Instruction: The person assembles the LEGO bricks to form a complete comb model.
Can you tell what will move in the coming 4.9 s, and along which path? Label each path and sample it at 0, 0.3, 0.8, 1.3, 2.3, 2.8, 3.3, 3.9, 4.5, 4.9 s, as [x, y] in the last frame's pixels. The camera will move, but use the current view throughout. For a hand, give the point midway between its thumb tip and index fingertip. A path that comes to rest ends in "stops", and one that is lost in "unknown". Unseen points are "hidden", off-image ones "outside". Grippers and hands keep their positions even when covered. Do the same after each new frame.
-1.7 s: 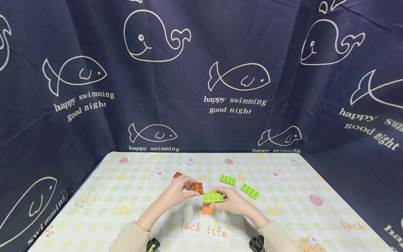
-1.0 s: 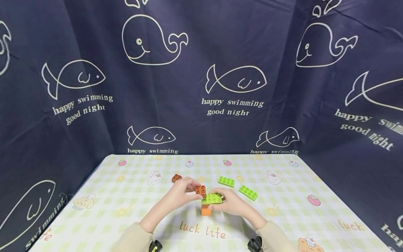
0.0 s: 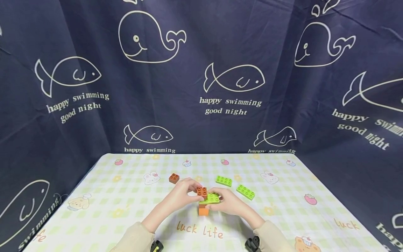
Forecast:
right hand: [208, 202] [208, 202] [209, 202] [209, 202] [208, 202] [209, 202] [214, 201] [221, 198] [226, 194] [229, 194]

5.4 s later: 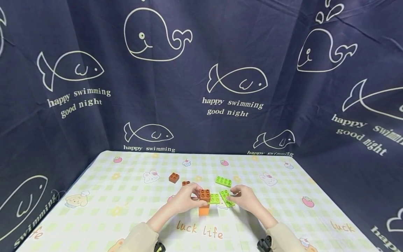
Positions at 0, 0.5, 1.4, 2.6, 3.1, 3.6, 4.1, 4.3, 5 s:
lime green LEGO plate: [227, 198] [227, 197] [227, 197] [227, 197] [228, 194] [230, 193] [230, 192] [230, 191] [229, 188]

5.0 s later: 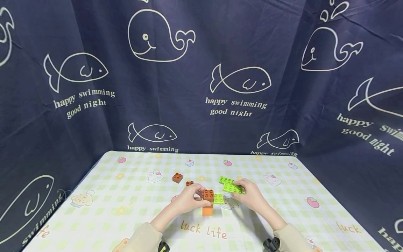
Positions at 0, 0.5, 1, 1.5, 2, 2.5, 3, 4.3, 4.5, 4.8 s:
lime green LEGO plate: [232, 188] [229, 188] [226, 187] [221, 188] [218, 189] [215, 190] stops
right hand: [236, 189] [232, 188] [228, 188] [223, 189] [219, 190] [217, 191] [216, 192] stops

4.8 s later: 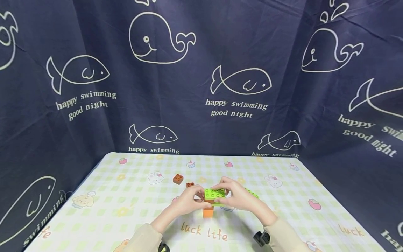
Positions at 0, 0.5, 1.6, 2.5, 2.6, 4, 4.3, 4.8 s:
left hand: [213, 202] [213, 202] [212, 202] [213, 203] [213, 203] [200, 187] [198, 184] [197, 182]

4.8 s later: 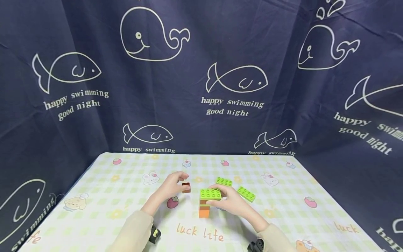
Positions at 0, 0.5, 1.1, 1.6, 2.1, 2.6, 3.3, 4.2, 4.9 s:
brown square LEGO brick: [186, 187] [186, 188] [186, 187] [186, 188] [186, 187] [186, 187] [187, 185] [192, 182] [197, 181]

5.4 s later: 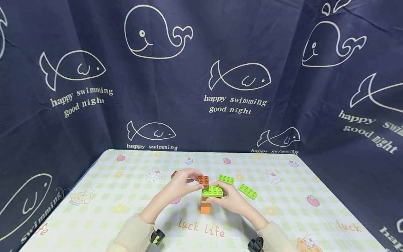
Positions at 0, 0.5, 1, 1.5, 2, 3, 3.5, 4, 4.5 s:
left hand: [207, 182] [210, 185] [211, 187] stops

